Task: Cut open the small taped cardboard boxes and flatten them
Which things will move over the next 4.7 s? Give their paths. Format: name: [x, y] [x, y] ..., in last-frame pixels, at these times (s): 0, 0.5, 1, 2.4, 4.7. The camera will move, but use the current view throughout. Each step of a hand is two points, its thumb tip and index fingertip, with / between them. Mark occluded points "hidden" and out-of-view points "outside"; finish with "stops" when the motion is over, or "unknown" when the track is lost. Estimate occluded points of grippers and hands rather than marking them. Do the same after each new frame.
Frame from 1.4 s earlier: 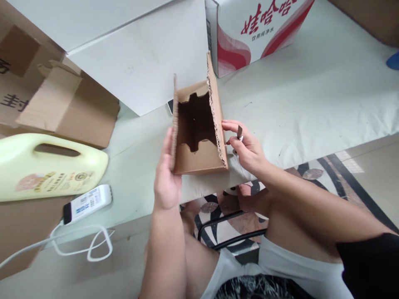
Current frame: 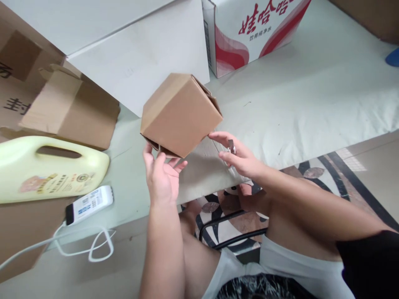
small brown cardboard box: [181, 115] [197, 110] [198, 100] [198, 117] [191, 102]
utility knife: [231, 151] [235, 149] [232, 149] [236, 145] [229, 188]
left hand: [167, 151]/[155, 140] [168, 152]/[142, 128] unknown
right hand: [216, 153]/[208, 138] [225, 139]/[217, 125] [221, 144]/[214, 126] [221, 143]/[219, 132] [215, 173]/[201, 168]

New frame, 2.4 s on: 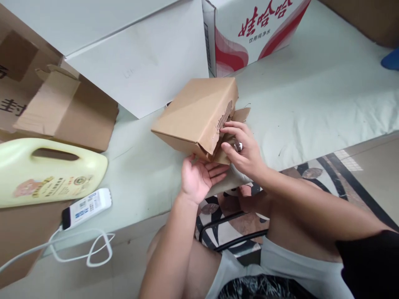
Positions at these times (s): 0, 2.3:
small brown cardboard box: [198, 118] [192, 103]
utility knife: [238, 146] [231, 190]
left hand: [197, 153]/[217, 155] [170, 147]/[144, 139]
right hand: [222, 144]/[220, 134] [216, 175]/[203, 170]

